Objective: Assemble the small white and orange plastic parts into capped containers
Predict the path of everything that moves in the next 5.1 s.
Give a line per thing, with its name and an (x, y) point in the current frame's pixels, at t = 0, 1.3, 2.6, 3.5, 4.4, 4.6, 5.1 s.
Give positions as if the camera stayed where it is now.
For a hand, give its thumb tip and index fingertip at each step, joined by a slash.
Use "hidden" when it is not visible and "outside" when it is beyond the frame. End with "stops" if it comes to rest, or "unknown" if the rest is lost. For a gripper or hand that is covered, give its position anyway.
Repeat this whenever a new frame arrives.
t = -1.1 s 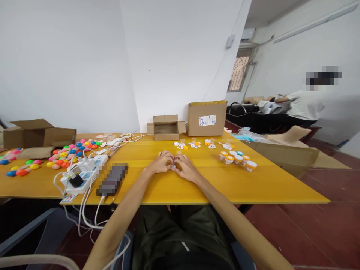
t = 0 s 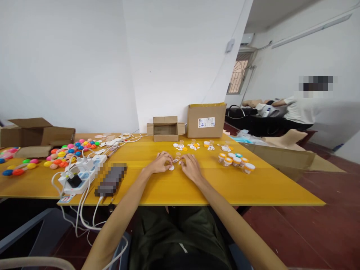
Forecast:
left hand: (171, 167)/(172, 168) (166, 155)/(165, 158) (174, 158)/(174, 159) (174, 172)/(173, 162) stops
right hand: (181, 161)/(178, 160) (175, 164)/(172, 165) (174, 159)/(174, 162) (174, 161)/(174, 163) (171, 167)/(169, 165) stops

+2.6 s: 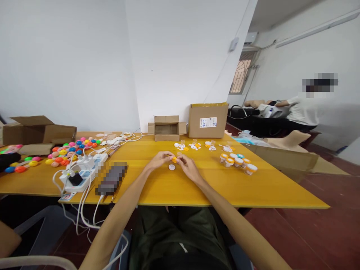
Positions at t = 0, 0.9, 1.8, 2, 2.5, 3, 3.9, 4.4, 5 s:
left hand: (175, 158)/(175, 158) (175, 171)/(174, 161) stops
right hand: (175, 159)/(175, 162) (175, 161)/(175, 162) (172, 166)/(170, 165) (172, 167)/(170, 165) (172, 167)/(169, 164) (173, 167)/(169, 164) (174, 161)/(176, 165) (174, 163)/(173, 165) (173, 166)/(170, 165)

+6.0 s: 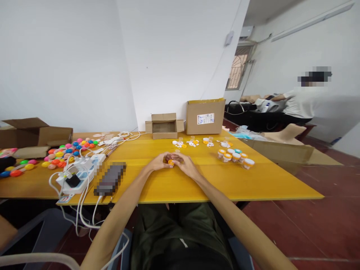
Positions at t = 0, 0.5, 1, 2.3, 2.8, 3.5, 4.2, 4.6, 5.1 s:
small white patterned plastic piece: hidden (175, 158) (175, 158) (175, 158) (173, 158) (172, 154) stops
left hand: (175, 168)/(174, 159) (174, 168)/(172, 162) (172, 167)/(172, 161) (169, 152)/(166, 154) (165, 152)/(163, 154) (168, 153)/(165, 153) (171, 154)/(169, 154) stops
right hand: (171, 162)/(168, 157) (180, 158)/(177, 158) (179, 160)/(176, 160) (174, 150)/(170, 153) (174, 159)/(171, 162) (172, 153)/(171, 156) (170, 152)/(169, 150) (167, 153)/(169, 153) (168, 152)/(170, 153)

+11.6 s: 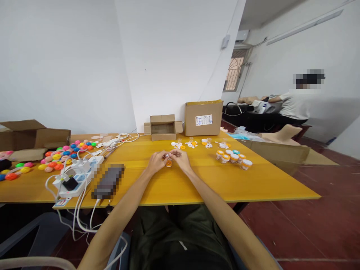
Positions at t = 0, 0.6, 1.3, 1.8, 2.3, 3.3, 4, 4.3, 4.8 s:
left hand: (170, 158)/(170, 156) (170, 156)/(171, 155) (164, 149)/(163, 152) (167, 152)/(165, 152) (170, 154)/(169, 154) stops
right hand: (167, 154)/(169, 154) (168, 153)/(168, 153) (171, 162)/(165, 161) (170, 156)/(166, 156) (169, 153)/(170, 153) stops

